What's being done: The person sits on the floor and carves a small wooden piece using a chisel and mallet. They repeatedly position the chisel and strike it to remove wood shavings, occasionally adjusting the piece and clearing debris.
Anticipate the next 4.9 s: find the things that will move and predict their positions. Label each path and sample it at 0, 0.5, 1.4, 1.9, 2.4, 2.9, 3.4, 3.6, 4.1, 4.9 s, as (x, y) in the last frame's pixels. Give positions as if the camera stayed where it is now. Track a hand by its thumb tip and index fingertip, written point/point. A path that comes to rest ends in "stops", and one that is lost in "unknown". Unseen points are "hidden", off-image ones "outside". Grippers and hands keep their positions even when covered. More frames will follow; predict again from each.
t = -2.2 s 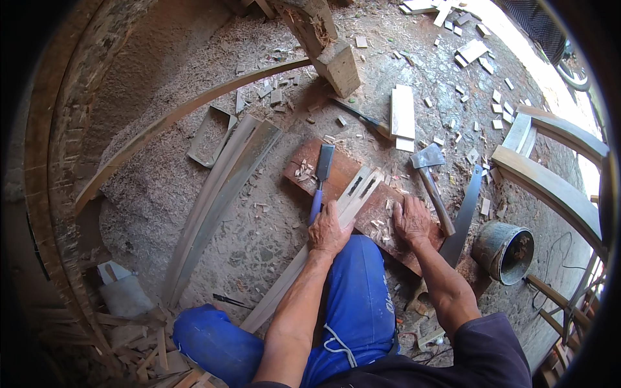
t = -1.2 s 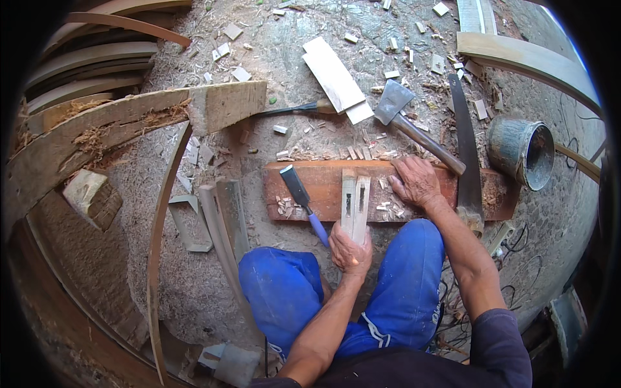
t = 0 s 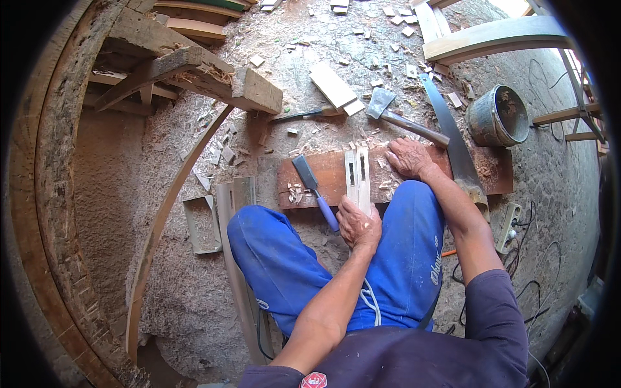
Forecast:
long pale wooden rail with two mortise slots: (359, 191) (361, 191) (359, 194) (359, 197) (359, 224) stops
wide chisel with blue handle: (316, 192) (316, 192) (316, 192) (316, 192) (314, 189) (318, 193) (276, 159) (289, 159) (340, 173) (345, 156)
hatchet with wooden handle: (405, 121) (405, 121) (401, 122) (406, 154) (393, 173) (399, 180) (400, 184) (403, 185) (403, 182) (402, 179)
left hand: (370, 206)/(345, 198) (368, 207)/(342, 199) (369, 206)/(345, 199) (371, 201)/(345, 192) (331, 184)/(328, 176) (330, 193)/(334, 189) (293, 129)/(292, 127) (306, 119)/(306, 118) (355, 121)/(352, 141) (372, 119)/(366, 142)
right hand: (388, 154)/(394, 151) (385, 156)/(392, 153) (403, 130)/(401, 122) (390, 151)/(396, 152) (375, 168)/(380, 167) (385, 167)/(389, 167) (394, 165)/(396, 166) (398, 163)/(401, 165) (398, 160)/(402, 165) (391, 168)/(396, 154)

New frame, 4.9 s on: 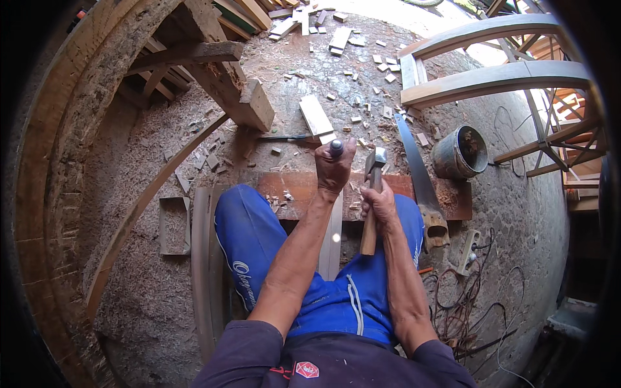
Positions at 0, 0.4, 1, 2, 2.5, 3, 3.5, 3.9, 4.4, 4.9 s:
wide chisel with blue handle: (335, 157) hidden hidden (337, 163) (343, 165) (344, 188) (324, 164) (326, 166) (306, 150) (282, 132)
hatchet with wooden handle: (373, 196) (353, 153) (372, 151) (382, 169) (363, 153) (377, 194) (398, 221) (395, 223) (360, 170) (372, 190)
left hand: (354, 141)/(346, 159) (349, 147)/(345, 141) (364, 153)/(363, 144) (353, 149)/(345, 163) (354, 154)/(352, 150) (357, 173)/(353, 179) (336, 134)/(331, 154) (341, 148)/(332, 166) (345, 165)/(339, 168) (293, 123)/(281, 133)
right hand: (364, 187)/(368, 177) (374, 174)/(365, 151) (385, 172)/(379, 146) (386, 201)/(388, 163) (380, 185)/(374, 150) (373, 206)/(376, 180) (381, 225)/(390, 199) (377, 229)/(385, 205) (370, 201)/(371, 174) (357, 192)/(372, 176)

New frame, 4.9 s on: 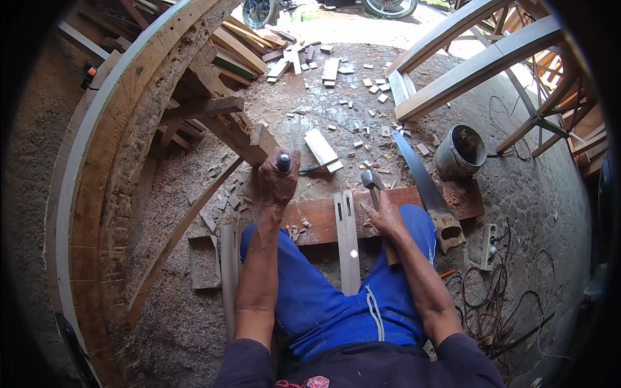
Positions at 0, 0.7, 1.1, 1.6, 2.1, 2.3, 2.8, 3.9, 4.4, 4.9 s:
wide chisel with blue handle: (283, 167) hidden hidden hidden (235, 299) (235, 299) (235, 299) (235, 299) hidden hidden
hatchet with wooden handle: (378, 206) (393, 186) stops
short pale wooden block with tenons: (322, 150) (322, 150) (321, 139) (340, 196) (318, 194) (296, 199) (289, 202) (300, 177) (320, 225) (219, 233)
left hand: (295, 158)/(286, 169) (238, 261)/(239, 263) (244, 278)/(237, 266) (346, 221)/(347, 176) (290, 159)/(311, 159) (252, 169)/(287, 152) (250, 173)/(275, 166) (333, 176)/(291, 146) (282, 193)/(299, 188) (209, 222)/(206, 213)
right hand: (366, 210)/(377, 193) (338, 167)/(342, 169) (336, 168)/(335, 166) (377, 190)/(378, 199) (434, 228)/(438, 213) (432, 229)/(438, 214) (428, 237)/(434, 215) (442, 248)/(452, 228) (468, 280)/(474, 274) (327, 248)/(320, 236)

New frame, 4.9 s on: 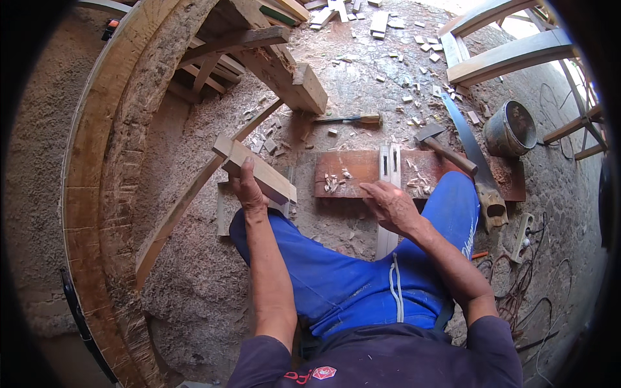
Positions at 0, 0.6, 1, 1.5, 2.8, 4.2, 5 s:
wide chisel with blue handle: hidden hidden hidden (351, 208) (367, 221) (356, 207) (367, 202)
short pale wooden block with tenons: (256, 171) (228, 194) (262, 188) (312, 174) (355, 203) (348, 202) (347, 200)
left hand: (245, 160)/(242, 151) (229, 191)/(214, 179) (269, 188)/(271, 191) (328, 180)/(307, 168) (359, 219)/(340, 203) (352, 218)/(339, 202) (354, 214)/(340, 202)
right hand: (372, 202)/(366, 188) (287, 234)/(283, 226) (293, 233)/(293, 229) (369, 217)/(373, 208) (390, 242)/(388, 223) (380, 223)/(376, 208) (393, 217)/(392, 200)

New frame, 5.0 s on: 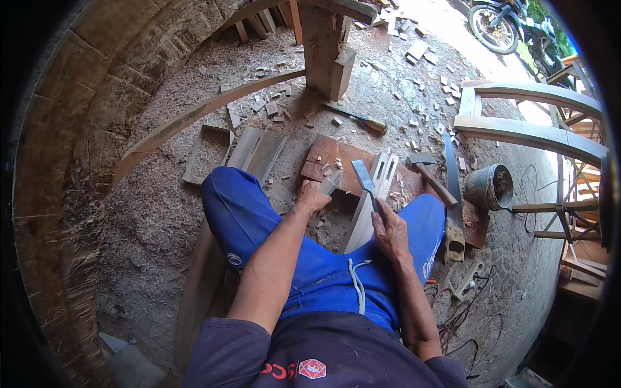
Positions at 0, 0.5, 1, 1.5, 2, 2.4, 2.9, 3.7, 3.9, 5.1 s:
wide chisel with blue handle: (370, 190) (367, 191) (365, 211) (359, 209) (359, 207) (361, 206) (356, 191) (357, 200) (355, 198) (386, 175)
short pale wooden block with tenons: (327, 186) (318, 172) (329, 187) (330, 187) (329, 190) (329, 186) (327, 187) (325, 190) (325, 191) (314, 163)
left hand: (329, 201)/(319, 186) (325, 193)/(301, 167) (325, 204)/(310, 180) (324, 201)/(311, 182) (325, 202)/(313, 184) (325, 200)/(313, 181) (323, 199)/(313, 180) (322, 206)/(312, 185) (324, 206)/(315, 184) (314, 161)/(311, 162)
right hand: (375, 215)/(378, 200) (370, 214)/(375, 197) (367, 234)/(370, 215) (363, 233)/(364, 215) (364, 228)/(365, 212) (366, 226)/(364, 213) (364, 208)/(363, 198) (366, 217)/(362, 205) (365, 215)/(362, 203) (383, 195)/(387, 181)

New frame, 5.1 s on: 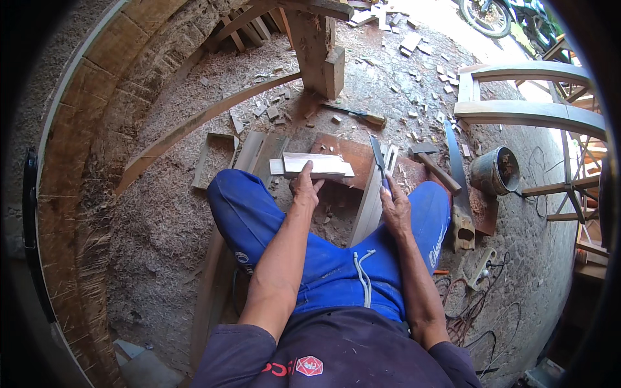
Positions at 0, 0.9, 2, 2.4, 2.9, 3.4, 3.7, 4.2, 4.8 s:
wide chisel with blue handle: (381, 169) (365, 166) (360, 208) (357, 207) (359, 204) (359, 199) (348, 187) (347, 187) (364, 170)
short pale wooden block with tenons: (311, 166) (337, 184) (329, 189) stops
left hand: (311, 164)/(309, 165) (340, 201)/(325, 170) (329, 207)/(313, 190) (329, 206)/(313, 190) (328, 208)/(313, 191) (328, 208)/(313, 191) (328, 206)/(314, 189) (327, 204)/(313, 188) (335, 199)/(322, 192)
right hand: (380, 189)/(384, 175) (366, 175)/(368, 169) (366, 230)/(368, 211) (364, 231)/(364, 213) (369, 224)/(366, 208) (369, 217)/(364, 202) (359, 205)/(354, 193) (359, 201)/(353, 189) (369, 188)/(370, 172)

